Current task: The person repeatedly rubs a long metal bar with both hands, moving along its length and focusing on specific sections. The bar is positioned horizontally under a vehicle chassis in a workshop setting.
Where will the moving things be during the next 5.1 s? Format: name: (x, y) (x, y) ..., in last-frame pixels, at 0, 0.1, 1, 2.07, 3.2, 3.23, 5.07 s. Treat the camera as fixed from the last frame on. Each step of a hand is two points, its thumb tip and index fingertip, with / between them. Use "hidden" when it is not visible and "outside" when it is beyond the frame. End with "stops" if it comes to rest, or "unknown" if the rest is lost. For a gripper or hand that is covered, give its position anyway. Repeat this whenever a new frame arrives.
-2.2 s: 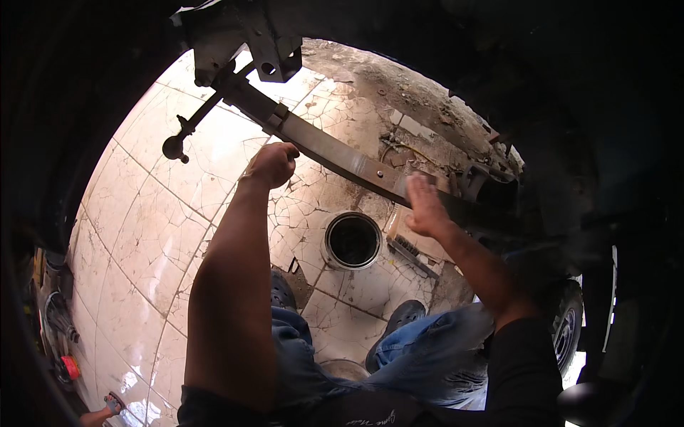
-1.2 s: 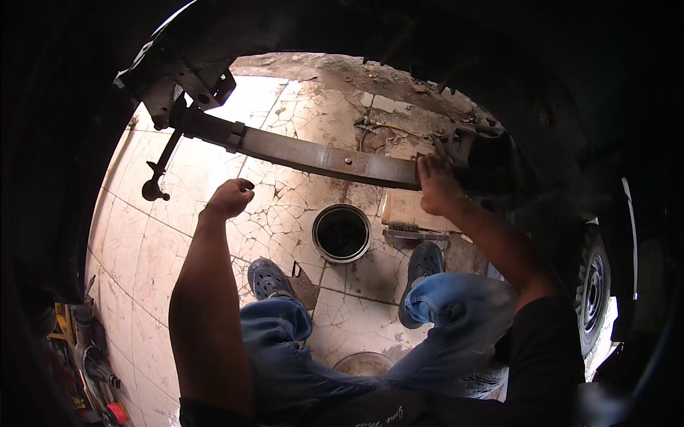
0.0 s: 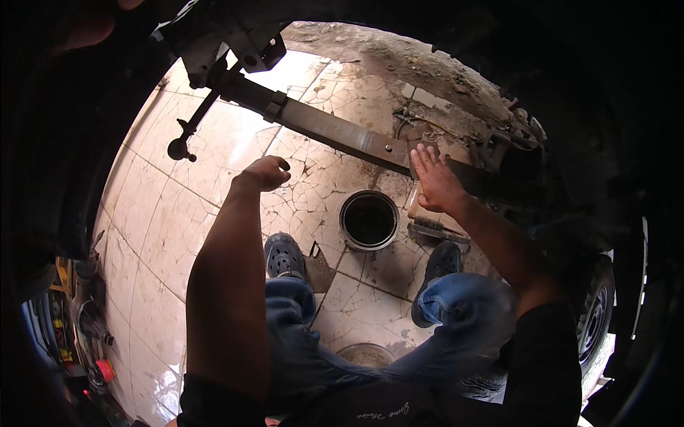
brown sandpaper sheet: (425, 153) (427, 153) (420, 149) (410, 152) (418, 148) (425, 147) (411, 150)
right hand: (423, 193)/(415, 151) (425, 194)/(418, 151) (411, 199)/(411, 152) (402, 197)/(406, 149) (413, 193)/(416, 146) stops

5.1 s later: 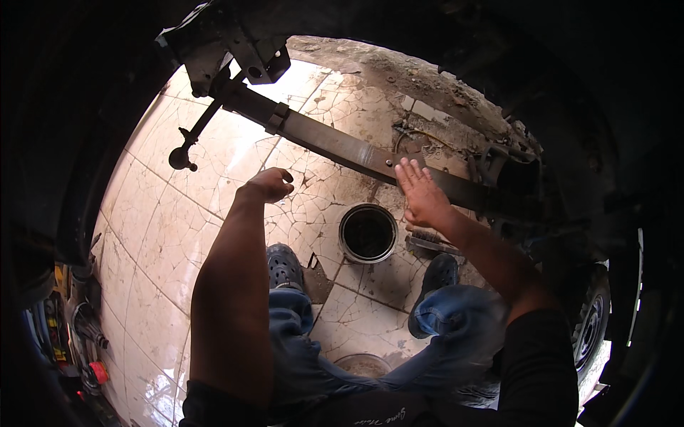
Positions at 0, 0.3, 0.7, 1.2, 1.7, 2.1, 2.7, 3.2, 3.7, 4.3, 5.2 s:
brown sandpaper sheet: (409, 164) (418, 161) (407, 168) (410, 166) (414, 162) (434, 163) (427, 170) (432, 165) (424, 159) (414, 164) (428, 166)
left hand: (290, 189)/(288, 181) (291, 188)/(289, 180) (289, 190)/(287, 183) (290, 190)/(288, 182) (292, 189)/(290, 181) (292, 187)/(290, 179) (294, 162)/(294, 125) (298, 171)/(296, 132) stops
right hand: (406, 208)/(404, 164) (408, 208)/(402, 165) (402, 212)/(402, 166) (403, 211)/(404, 164) (406, 207)/(408, 161) (420, 210)/(421, 163) (415, 212)/(415, 167) (415, 207)/(417, 161) (407, 205)/(410, 157) (404, 202)/(406, 161) (412, 209)/(410, 168)

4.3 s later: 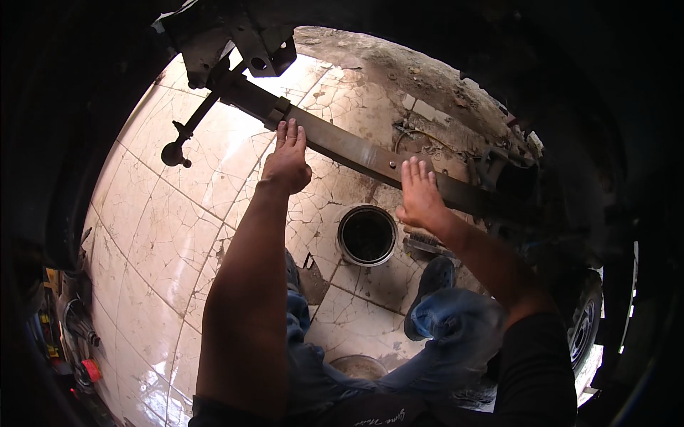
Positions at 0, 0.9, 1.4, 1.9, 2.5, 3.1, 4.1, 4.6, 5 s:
brown sandpaper sheet: (417, 165) (431, 168) (436, 164) (421, 164) (415, 170) (348, 133) (304, 128) (301, 132) (300, 138)
wire brush: (427, 247) (427, 247) (427, 247) (427, 247) (427, 247) (414, 242) (429, 250) (429, 199) (389, 118)
left hand: (300, 164)/(297, 126) (300, 167)/(298, 125) (301, 167)/(303, 126) (305, 165)/(307, 127) (339, 170)/(347, 135) (338, 139)/(339, 132) (287, 129)/(286, 125) (282, 134)/(283, 128) (281, 139)/(282, 133)
right hand: (405, 204)/(409, 162) (413, 211)/(412, 169) (413, 208)/(416, 166) (408, 204)/(412, 162) (423, 200)/(411, 179) (410, 252)/(409, 237) (449, 255)/(452, 243) (452, 224)/(448, 191) (408, 147)/(414, 123)

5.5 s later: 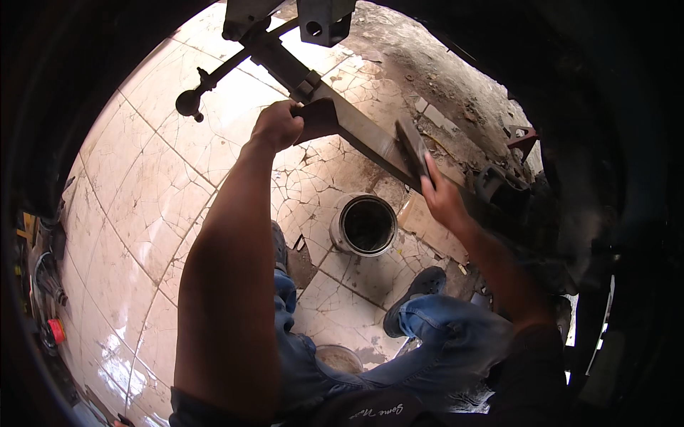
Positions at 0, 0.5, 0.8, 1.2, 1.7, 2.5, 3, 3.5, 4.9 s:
brown sandpaper sheet: (317, 120) (330, 130) (334, 137) (332, 138) (339, 138) (318, 139) (309, 135) (303, 132) (303, 137)
wire brush: (415, 155) (420, 187) (422, 117) (413, 144) (408, 159) (408, 174) (432, 192) (450, 165) (412, 162)
left hand: (301, 119)/(301, 112) (312, 128)/(313, 121) (316, 135)/(318, 128) (316, 138)/(317, 130) (318, 136)/(320, 128) (303, 138)/(304, 129) (292, 136)/(294, 127) (288, 137)/(291, 129) (293, 138)/(298, 131)
right hand: (428, 180)/(432, 155) (435, 215)/(440, 186) (426, 142)/(433, 125) (410, 169)/(426, 149) (407, 187)/(423, 159) (426, 204)/(426, 172) (445, 221)/(446, 191) (460, 192)/(466, 163) (418, 190)/(426, 164)

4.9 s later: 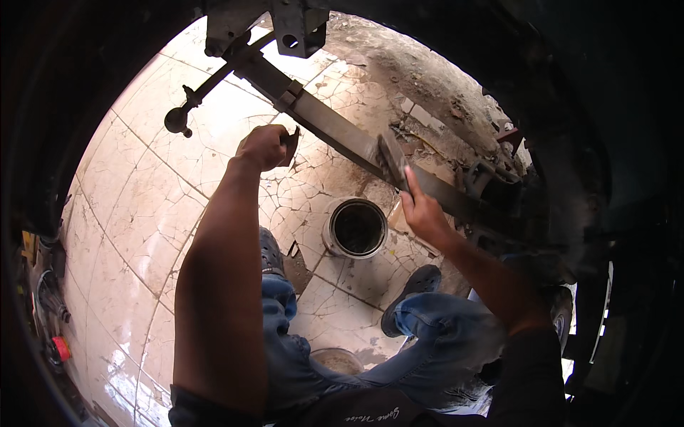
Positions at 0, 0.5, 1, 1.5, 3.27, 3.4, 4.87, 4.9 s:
brown sandpaper sheet: (290, 146) (300, 146) (305, 147) (293, 149) (411, 151) (390, 141) (362, 156) (358, 161)
wire brush: (395, 163) (400, 157) (413, 146) (414, 135) (445, 246) (445, 246) hidden hidden
left hand: (280, 148)/(285, 140) (285, 144)/(289, 137) (290, 144)/(294, 137) (281, 147)/(288, 138) (347, 136)/(357, 112) (323, 126)/(333, 101) (292, 147)/(304, 110) (291, 147)/(304, 110)
right hand: (404, 191)/(411, 165) (402, 183)/(412, 157) (408, 169)/(421, 150) (412, 168)/(423, 144) (412, 163)/(409, 152) (397, 157)/(396, 137) (350, 187)/(374, 143) (347, 194)/(369, 148)

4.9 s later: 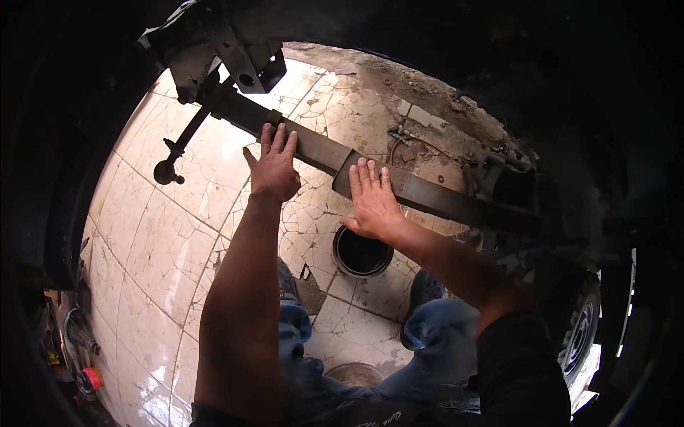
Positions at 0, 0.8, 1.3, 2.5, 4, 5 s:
brown sandpaper sheet: (354, 175) (356, 167) (356, 170) (360, 163) (381, 142) (408, 178)
right hand: (348, 210)/(363, 159) (347, 201)/(366, 153) (351, 196)/(371, 152) (353, 192)/(367, 153) (387, 148)/(390, 136) (386, 224)/(396, 177)

